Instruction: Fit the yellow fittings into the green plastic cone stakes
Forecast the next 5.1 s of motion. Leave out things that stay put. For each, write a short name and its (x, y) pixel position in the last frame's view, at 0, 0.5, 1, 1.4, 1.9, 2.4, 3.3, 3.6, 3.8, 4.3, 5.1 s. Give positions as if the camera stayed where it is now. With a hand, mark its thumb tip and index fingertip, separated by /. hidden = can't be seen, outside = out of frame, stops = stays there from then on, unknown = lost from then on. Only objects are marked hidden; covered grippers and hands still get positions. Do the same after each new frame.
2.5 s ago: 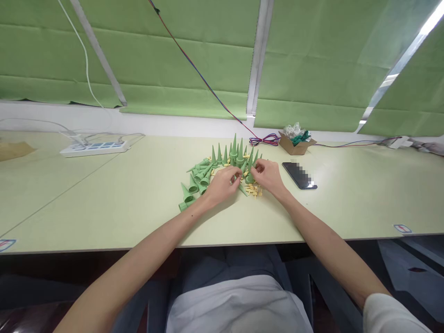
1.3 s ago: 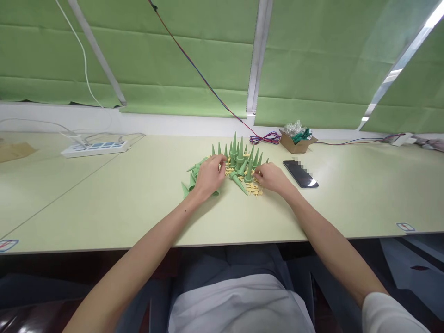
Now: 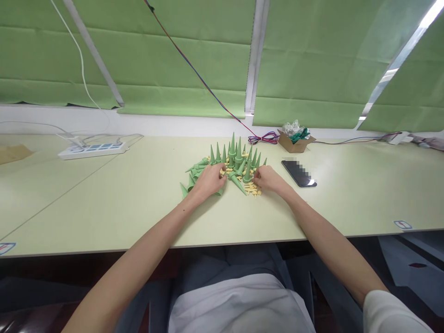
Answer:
green plastic cone stake: (221, 189) (230, 182) (232, 176) (232, 174) (231, 173) (231, 173) (230, 172) (229, 172) (229, 172) (230, 171) (235, 165)
small yellow fitting: hidden hidden (240, 177) (240, 168) (238, 168) (236, 169) (236, 171) (236, 172) (235, 172) (235, 173) (241, 165)
left hand: (225, 176)/(227, 174) (233, 171)/(234, 163) (235, 181)/(230, 183) (240, 170)/(229, 176) (239, 166)/(233, 169) (238, 164)/(233, 169) (237, 163)/(233, 168) (240, 166)/(233, 169) (240, 166)/(233, 171) (236, 167)/(233, 170) (228, 156)/(226, 169)
right hand: (255, 179)/(257, 184) (255, 179)/(255, 183) (242, 174)/(244, 176) (242, 167)/(239, 161) (241, 168)/(240, 169) (239, 170)/(240, 171) (238, 170)/(241, 174) (236, 171)/(242, 178) (236, 171)/(244, 180) (235, 174)/(242, 182) (242, 165)/(245, 174)

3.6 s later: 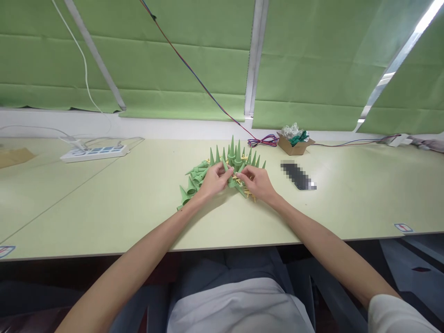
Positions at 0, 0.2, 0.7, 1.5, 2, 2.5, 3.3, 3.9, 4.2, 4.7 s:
green plastic cone stake: (229, 175) (229, 175) (229, 173) (235, 168) (237, 177) (236, 169) (235, 172) (235, 166) (235, 169) (236, 178)
small yellow fitting: (235, 175) (234, 175) (235, 175) (241, 168) stops
left hand: (239, 169)/(233, 172) (239, 169)/(233, 174) (236, 170)/(233, 173) (227, 159)/(225, 172) (238, 166)/(233, 183) (241, 177)/(231, 178) (238, 167)/(234, 178) (238, 170)/(235, 167) (233, 163)/(231, 182) (241, 170)/(232, 182)
right hand: (236, 173)/(242, 180) (236, 173)/(244, 183) (235, 176)/(241, 185) (242, 168)/(245, 176) stops

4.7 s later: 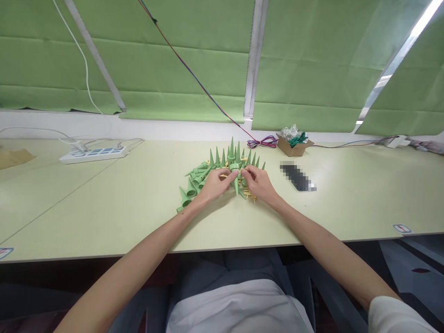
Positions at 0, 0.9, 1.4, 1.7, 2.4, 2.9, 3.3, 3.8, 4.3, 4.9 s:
green plastic cone stake: (236, 179) (237, 166) (232, 173) (234, 174) (236, 165) (235, 172) (236, 178) (236, 172) (233, 171) (232, 173)
left hand: (240, 172)/(231, 183) (233, 164)/(232, 179) (232, 162)/(235, 185) (235, 166)/(233, 182) (237, 173)/(238, 169) (235, 165)/(235, 185) (239, 168)/(233, 183) (244, 180)/(237, 174) (240, 176)/(236, 174) (232, 161)/(232, 177)

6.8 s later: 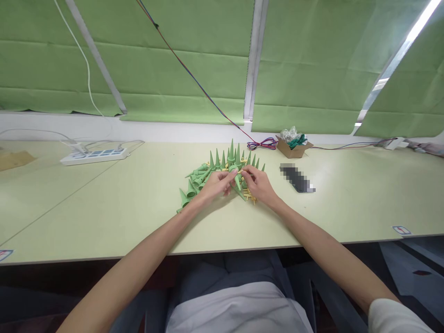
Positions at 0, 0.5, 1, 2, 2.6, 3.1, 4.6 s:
green plastic cone stake: (237, 179) (236, 174) (236, 168) (236, 175) (236, 170) (238, 179) (236, 176)
left hand: (240, 170)/(232, 186) (244, 180)/(233, 182) (240, 178)/(234, 177) (240, 174)/(233, 182) (238, 177)/(235, 175) (238, 168)/(235, 185) (236, 166)/(237, 180)

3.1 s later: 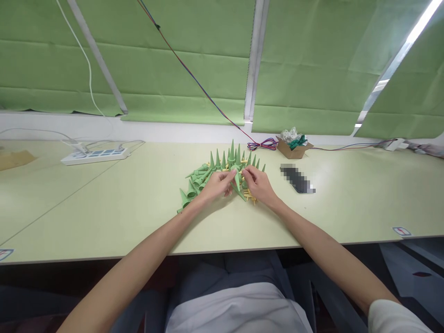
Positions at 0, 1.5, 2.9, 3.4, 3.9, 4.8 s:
green plastic cone stake: (238, 179) (236, 177) (238, 170) (237, 179) stops
left hand: (239, 169)/(235, 186) (237, 167)/(238, 181) (236, 171)/(233, 178) (240, 172)/(235, 185) (240, 178)/(233, 183) (237, 174)/(237, 165)

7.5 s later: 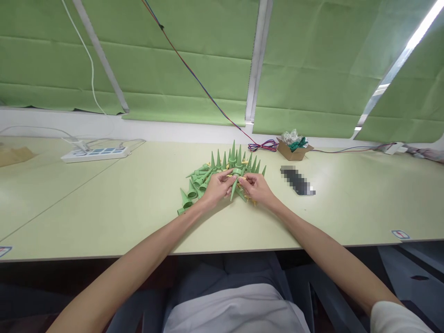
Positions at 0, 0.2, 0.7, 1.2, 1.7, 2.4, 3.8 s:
left hand: (239, 176)/(235, 169) (239, 176)/(235, 170) (240, 177)/(237, 169) (240, 175)/(239, 165) (240, 176)/(237, 168) (243, 175)/(239, 183) (242, 179)/(242, 188)

